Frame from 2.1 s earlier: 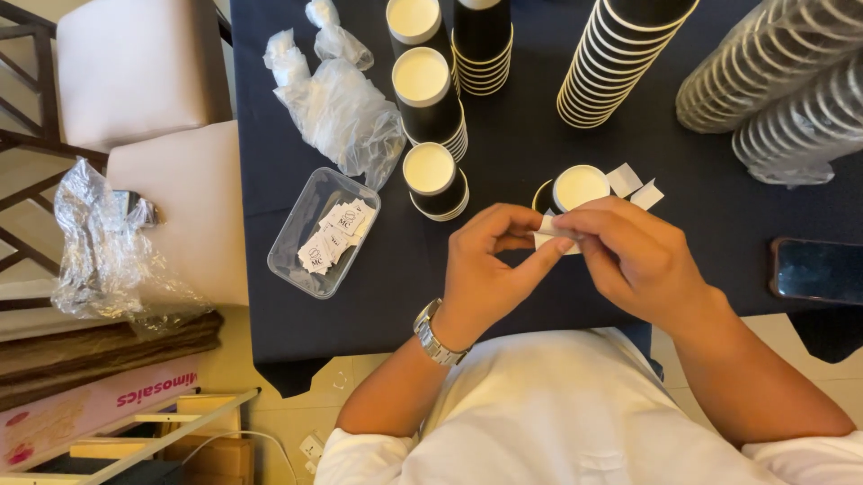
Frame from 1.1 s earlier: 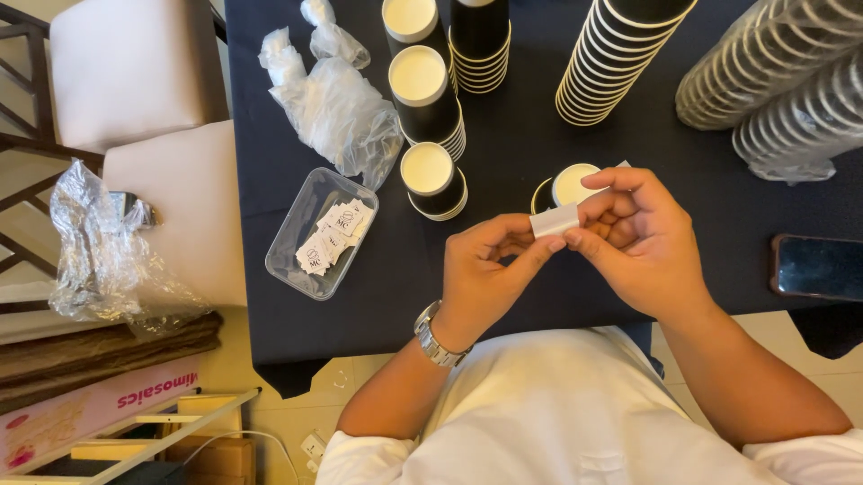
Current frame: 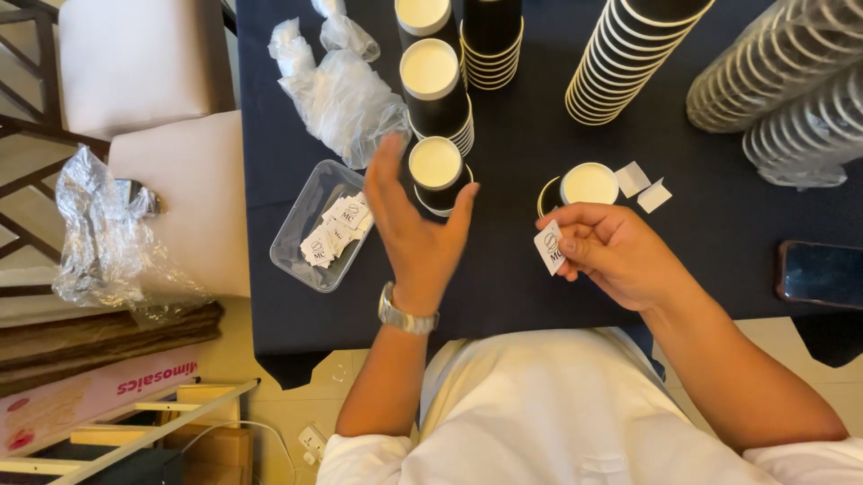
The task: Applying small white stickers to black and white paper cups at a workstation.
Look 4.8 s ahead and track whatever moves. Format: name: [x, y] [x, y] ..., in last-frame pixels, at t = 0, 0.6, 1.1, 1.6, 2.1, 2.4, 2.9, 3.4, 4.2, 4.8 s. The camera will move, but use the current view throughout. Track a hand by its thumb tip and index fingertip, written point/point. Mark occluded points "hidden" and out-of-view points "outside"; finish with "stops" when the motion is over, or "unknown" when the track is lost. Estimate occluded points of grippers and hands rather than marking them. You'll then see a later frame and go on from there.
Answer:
black paper cup: [438, 171] [509, 243] [503, 232] [517, 225] [538, 234] [580, 219] [534, 224] [542, 211] [563, 206] [556, 208]
black paper cup: hidden hidden hidden [480, 203] [466, 180] stops
short stack of black paper cups: [444, 202] hidden hidden [480, 232] [470, 211] stops
white logo sticker: [550, 247] [502, 215] [515, 200] [566, 189] [595, 193] [701, 211] [623, 205] [602, 224] [587, 253] [578, 229]
left hand: [472, 181]/[396, 137] [545, 265]/[516, 197] [535, 249]/[483, 200] [517, 231]/[447, 182] [545, 243]/[468, 205] [548, 282]/[520, 263] [550, 259]/[494, 164] [506, 200]/[520, 163] [538, 214]/[541, 176] [539, 196]/[560, 186]
right hand: [559, 243]/[543, 225] [505, 213]/[504, 214] [522, 200]/[516, 199] [579, 190]/[556, 196] [607, 196]/[585, 201] [714, 218]/[693, 206] [634, 204]/[612, 209] [609, 221]/[605, 233] [594, 249]/[595, 258] [589, 225]/[588, 240]

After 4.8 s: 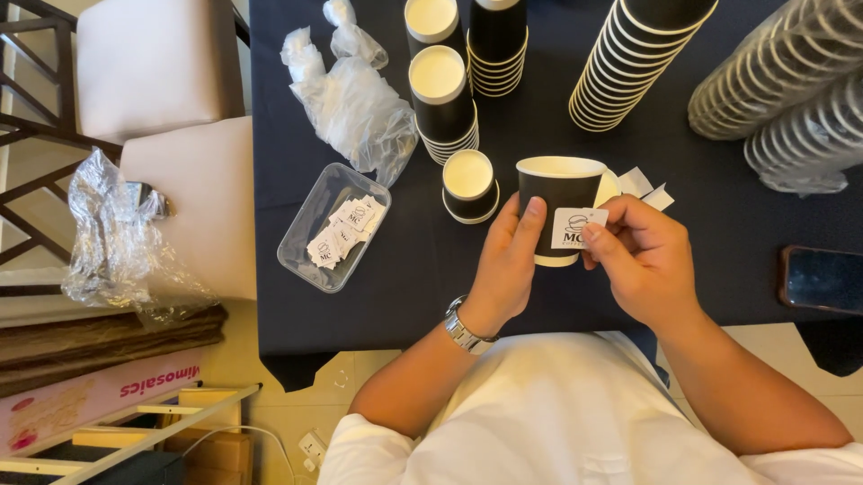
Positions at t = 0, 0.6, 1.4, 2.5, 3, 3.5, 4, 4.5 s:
black paper cup: [557, 207] [555, 206] [560, 210] [618, 196] [586, 198] [595, 191] stops
black paper cup: [469, 182] [469, 182] [469, 182] [469, 182] [469, 182] [512, 219] [500, 206] [498, 199]
short stack of black paper cups: [472, 213] [472, 213] [472, 213] [472, 213] [472, 213] [502, 242] [481, 228] [478, 223]
white logo sticker: [578, 229] [574, 226] [565, 221] [621, 231] hidden hidden hidden hidden
white sticker backing paper: hidden hidden [664, 200] hidden hidden [591, 158] stops
left hand: [540, 196]/[561, 187] [560, 213]/[553, 188] [548, 208]/[565, 182] [577, 247]/[552, 184] [510, 206]/[432, 168] [522, 267]/[487, 195] [369, 205]/[373, 198] [376, 214]/[370, 198]
right hand: [589, 225]/[588, 241] [584, 222]/[584, 234] [663, 204]/[689, 223] [656, 224]/[666, 156] [571, 224]/[574, 157] [498, 257]/[510, 199] [497, 235]/[514, 167] [496, 229]/[513, 160]

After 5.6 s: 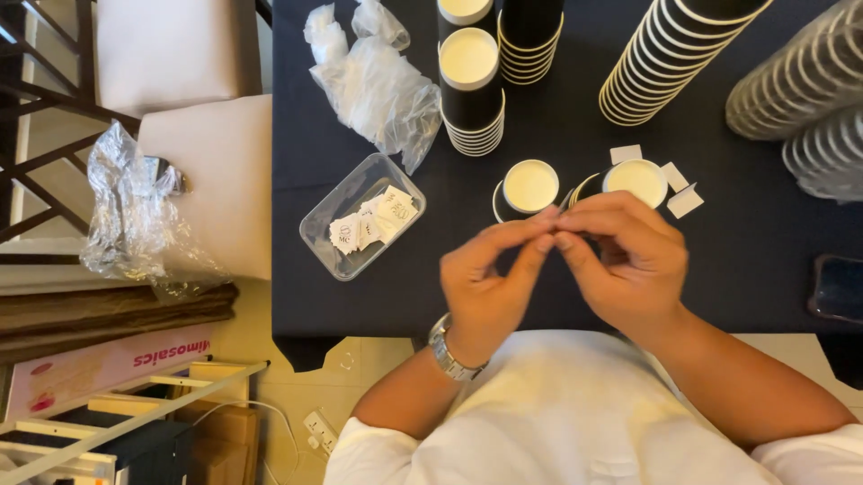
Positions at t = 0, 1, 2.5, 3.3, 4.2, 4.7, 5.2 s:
white logo sticker: [554, 224] [581, 214] [581, 220] [583, 230] [578, 230] [571, 241] [574, 220]
left hand: [558, 237]/[553, 227] [577, 247]/[579, 241] [579, 252]/[579, 248] [580, 242]/[575, 239] [561, 237]/[566, 238] [588, 253]/[564, 225] [574, 244]/[565, 226]
right hand: [549, 232]/[556, 219] [587, 237]/[588, 234] [590, 243]/[592, 241] [584, 236]/[586, 246] [594, 228]/[589, 229] [589, 232]/[580, 225] [589, 231]/[612, 188]

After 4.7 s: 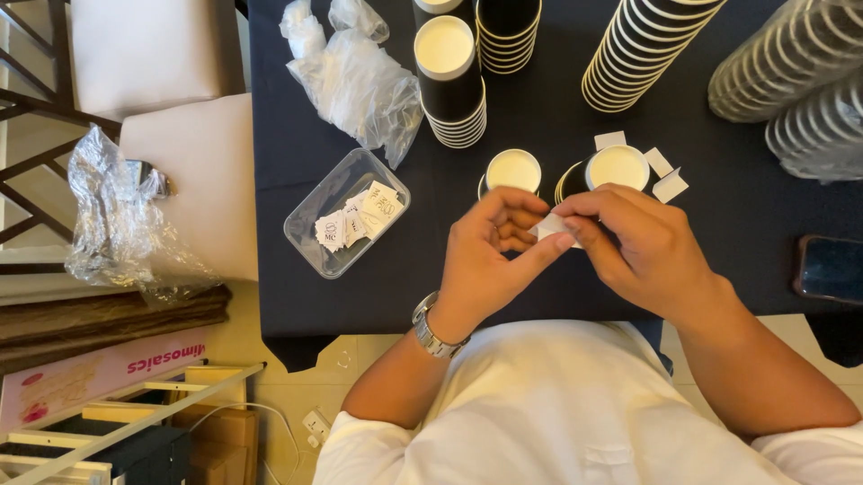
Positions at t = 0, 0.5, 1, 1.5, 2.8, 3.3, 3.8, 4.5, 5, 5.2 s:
black paper cup: [511, 175] [511, 175] [511, 175] [511, 175] [537, 235] [560, 262] [618, 206] [585, 205] [562, 172] [551, 220]
short stack of black paper cups: [484, 190] [484, 190] [484, 190] [484, 190] [514, 253] [518, 226] [521, 199] [469, 172] stops
white logo sticker: [554, 229] [557, 207] [555, 210] [563, 281] [574, 179] [584, 206] [707, 139] [673, 121] [661, 182] [614, 203]
left hand: [570, 240]/[547, 212] [557, 231]/[548, 213] [554, 227]/[546, 212] [556, 261]/[559, 266] [554, 266]/[511, 211] [565, 309]/[525, 211] [551, 239]/[506, 182] [577, 264]/[524, 180] [505, 202]/[520, 158] [557, 238]/[543, 174]
right hand: [572, 219]/[562, 212] [572, 218]/[594, 173] [564, 223]/[573, 186] [570, 269]/[542, 229] [574, 182]/[555, 176] [592, 201]/[568, 212] [709, 136]/[697, 144] [679, 134]/[650, 116] [669, 188]/[649, 190] [627, 209]/[611, 215]

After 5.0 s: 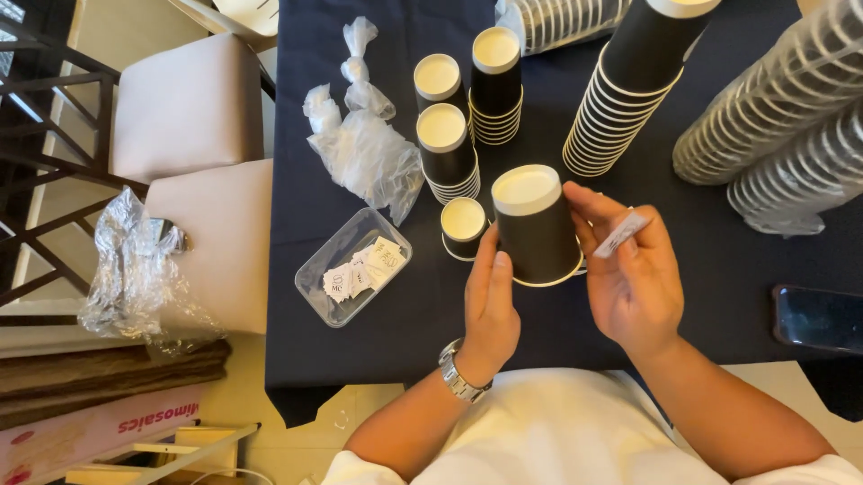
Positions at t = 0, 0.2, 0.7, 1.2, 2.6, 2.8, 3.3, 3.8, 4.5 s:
black paper cup: [537, 226] [530, 265] [534, 253] [549, 319] [540, 248] [537, 247] [533, 247] [545, 247] [559, 256]
white logo sticker: [622, 234] [586, 252] [572, 259] [570, 281] [561, 263] [558, 262] [546, 262] [553, 259] [569, 283]
white sticker backing paper: hidden hidden hidden hidden hidden hidden hidden [651, 235] [649, 270]
left hand: [494, 253]/[506, 215] [541, 285]/[526, 229] [519, 254]/[524, 215] [510, 261]/[553, 268] [529, 240]/[548, 216] [528, 246]/[542, 217] [540, 250]/[545, 223] [549, 252]/[558, 217] [557, 286]/[545, 226]
right hand: [627, 239]/[613, 241] [596, 257]/[584, 263] [590, 256]/[593, 269] [586, 282]/[566, 275] [574, 265]/[580, 276] [569, 263]/[577, 276] [579, 261]/[566, 267] [660, 240]/[674, 248] [594, 283]/[581, 221]

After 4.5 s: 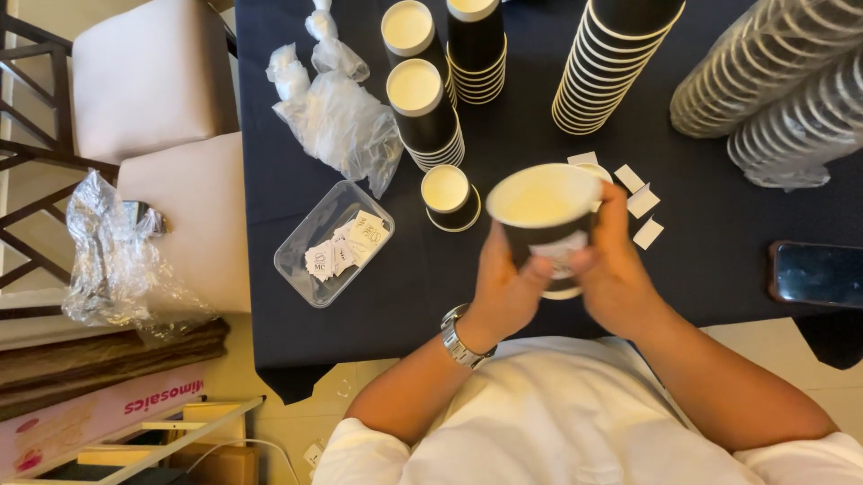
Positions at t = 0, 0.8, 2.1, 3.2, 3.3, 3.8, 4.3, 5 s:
black paper cup: [547, 226] [581, 193] stops
white logo sticker: hidden hidden [491, 233] [529, 226] [528, 227] [529, 227] [529, 225] [517, 223]
left hand: [547, 257]/[534, 192] [450, 231]/[432, 217] [472, 240]/[468, 238] [523, 256]/[522, 226] [522, 256]/[521, 225] [523, 258]/[523, 229] [534, 265]/[521, 227] [518, 248]/[516, 233]
right hand: [585, 253]/[572, 185] [579, 229]/[557, 166] [512, 244]/[515, 225] [539, 256]/[542, 243] [538, 256]/[541, 243] [539, 257]/[542, 244] [537, 246]/[540, 246] [528, 246]/[530, 236]

